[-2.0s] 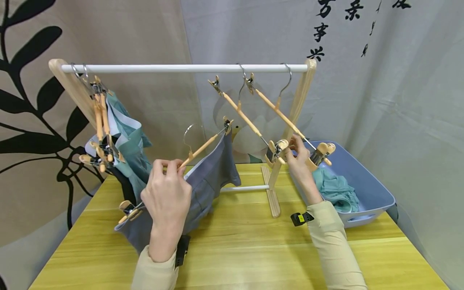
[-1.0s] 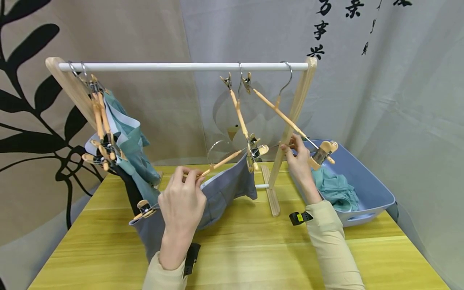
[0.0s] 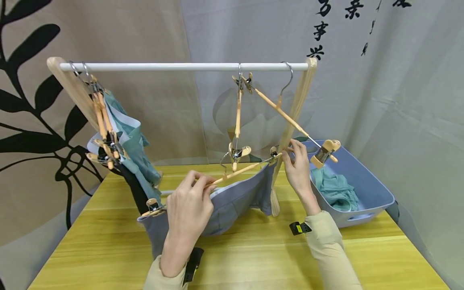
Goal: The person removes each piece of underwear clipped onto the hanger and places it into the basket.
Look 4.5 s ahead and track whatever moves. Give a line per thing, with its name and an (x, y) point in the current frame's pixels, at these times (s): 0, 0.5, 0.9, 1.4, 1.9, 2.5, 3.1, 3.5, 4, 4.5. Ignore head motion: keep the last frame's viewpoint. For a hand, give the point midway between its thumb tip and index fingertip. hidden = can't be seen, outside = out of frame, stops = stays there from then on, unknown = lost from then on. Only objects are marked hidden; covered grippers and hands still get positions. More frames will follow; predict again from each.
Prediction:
gray underwear: (226, 206) (229, 208) (229, 210) (231, 213) (231, 214) (232, 213) (233, 213) (234, 213) (221, 250) (219, 253)
wooden clip hanger: (225, 178) (228, 180) (228, 182) (228, 183) (229, 184) (229, 183) (231, 183) stops
left hand: (210, 183) (213, 185) (213, 186) (213, 186) (213, 187) (214, 187) (215, 188) (216, 189) stops
right hand: (281, 144) (277, 150) (274, 157) (276, 159) (276, 159) (279, 159) (280, 159) (281, 161) (281, 158) (278, 154)

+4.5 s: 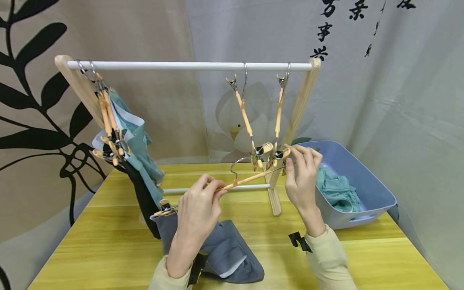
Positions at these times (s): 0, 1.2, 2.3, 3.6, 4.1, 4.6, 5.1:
wooden clip hanger: (235, 184) (242, 190) (257, 182) stops
left hand: (222, 188) (231, 193) (202, 185) stops
right hand: (281, 154) (238, 190) (252, 182) stops

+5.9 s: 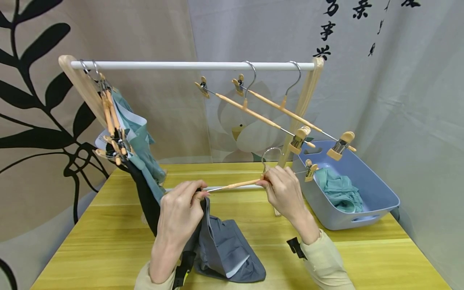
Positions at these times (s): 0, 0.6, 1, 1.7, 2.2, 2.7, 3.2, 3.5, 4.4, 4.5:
gray underwear: (223, 250) (226, 257) (226, 257) (226, 257) (226, 257) (226, 257) (222, 263) (225, 259) (267, 224) (275, 216)
wooden clip hanger: (262, 180) (262, 181) (258, 183) (247, 187) (245, 188) (241, 186) (240, 186) (238, 185) (231, 182) (230, 182)
left hand: (202, 188) (204, 189) (208, 191) (235, 192) (230, 192) (226, 189) (225, 189) (223, 189) (217, 187) (216, 187)
right hand: (256, 181) (256, 181) (252, 183) (245, 187) (245, 187) (209, 230) (205, 263) (213, 255) (263, 211) (272, 204)

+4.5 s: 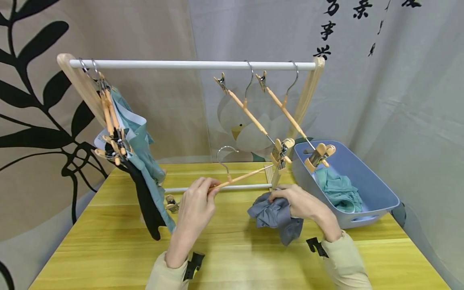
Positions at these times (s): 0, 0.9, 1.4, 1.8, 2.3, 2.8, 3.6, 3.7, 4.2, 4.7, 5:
gray underwear: (275, 217) (340, 170) (339, 179) (346, 192) stops
wooden clip hanger: (230, 182) (228, 182) (228, 182) (227, 181) (226, 182) (227, 182) (226, 182) (226, 182) (225, 180) (221, 171) (216, 163)
left hand: (215, 187) (214, 187) (214, 187) (214, 187) (213, 188) (212, 188) (212, 188) (212, 188) (210, 186) (207, 178) (202, 171)
right hand: (272, 204) (346, 158) (348, 166) (340, 163) (317, 155) (302, 147) (287, 143) stops

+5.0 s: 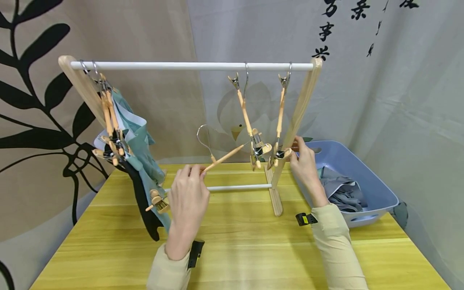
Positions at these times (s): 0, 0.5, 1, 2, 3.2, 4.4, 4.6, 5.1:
wooden clip hanger: (215, 164) (207, 149) (201, 136) (199, 109) (218, 108) stops
left hand: (201, 171) (191, 157) (183, 147) (180, 121) (200, 115) (228, 135) (230, 144) (221, 150)

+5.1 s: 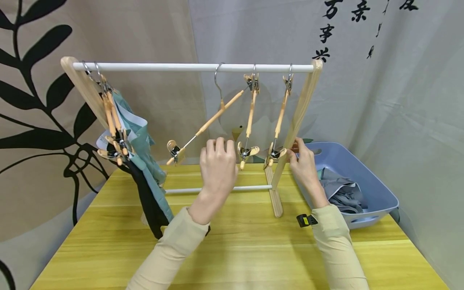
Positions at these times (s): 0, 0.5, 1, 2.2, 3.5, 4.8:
clip hanger with teal underwear: (136, 144) (136, 144) (136, 144) (120, 147) (141, 137) (142, 138)
left hand: (222, 151) (206, 143) (176, 139) (131, 111) (103, 111) (93, 110)

